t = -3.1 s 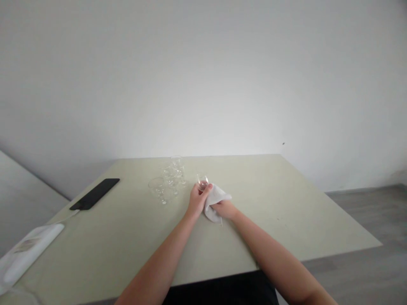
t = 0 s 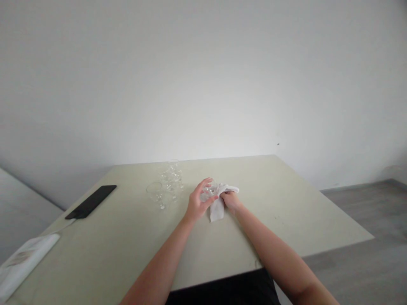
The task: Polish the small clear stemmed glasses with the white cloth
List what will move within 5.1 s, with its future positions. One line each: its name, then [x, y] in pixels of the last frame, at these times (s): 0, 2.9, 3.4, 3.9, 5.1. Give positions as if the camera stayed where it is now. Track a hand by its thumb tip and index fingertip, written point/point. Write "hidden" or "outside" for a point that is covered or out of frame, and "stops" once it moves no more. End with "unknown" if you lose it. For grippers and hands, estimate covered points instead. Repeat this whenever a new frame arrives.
white cloth: [220, 201] [211, 200] [209, 212] [203, 211] hidden
small clear stemmed glass: [211, 191] [248, 172] stops
small clear stemmed glass: hidden [151, 199] [196, 206] hidden hidden
left hand: [216, 197]/[209, 179] [166, 194]/[144, 188] [193, 204]/[195, 198] [194, 210]/[198, 207] [196, 207]/[202, 200]
right hand: [216, 194]/[214, 192] [211, 197]/[208, 199] [203, 217]/[197, 207] [206, 197]/[203, 200] unknown

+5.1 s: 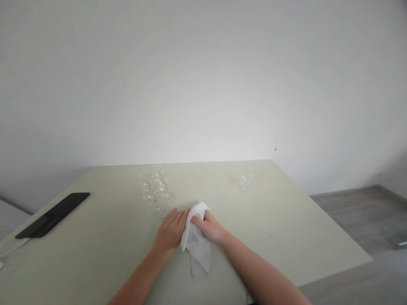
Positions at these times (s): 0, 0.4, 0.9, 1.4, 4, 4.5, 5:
white cloth: hidden [189, 231] [189, 226] [195, 238] [201, 240] [200, 242] [198, 239]
small clear stemmed glass: hidden hidden hidden hidden [192, 230] [191, 228] [181, 210]
left hand: [183, 223]/[190, 214] [180, 227]/[183, 223] [180, 228]/[184, 224] [182, 228]/[187, 221] [183, 224]/[192, 215] [183, 223]/[192, 213] [185, 218]/[178, 208]

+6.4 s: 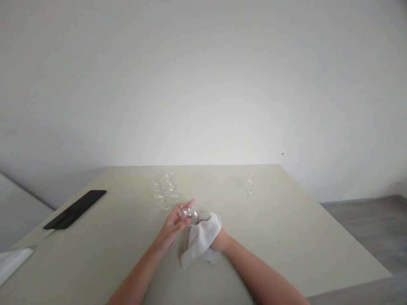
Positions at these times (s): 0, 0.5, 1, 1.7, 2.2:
white cloth: [202, 237] [203, 245] [202, 244] [201, 243] [205, 246]

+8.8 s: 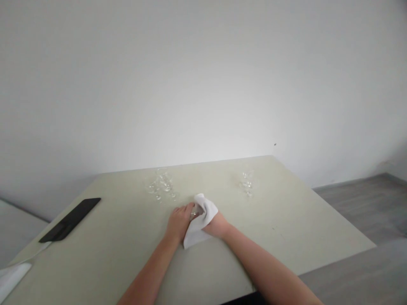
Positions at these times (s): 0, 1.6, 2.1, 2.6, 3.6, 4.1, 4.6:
white cloth: hidden hidden hidden [199, 222] [203, 218] [207, 225] [208, 228]
small clear stemmed glass: [196, 211] [199, 211] [199, 213] [199, 212] [198, 218] stops
left hand: [191, 214]/[194, 207] [193, 212]/[194, 211] [191, 210]/[193, 207] [192, 210]/[193, 210] [192, 214]/[192, 212] [192, 215]/[195, 216] [192, 220]/[198, 218]

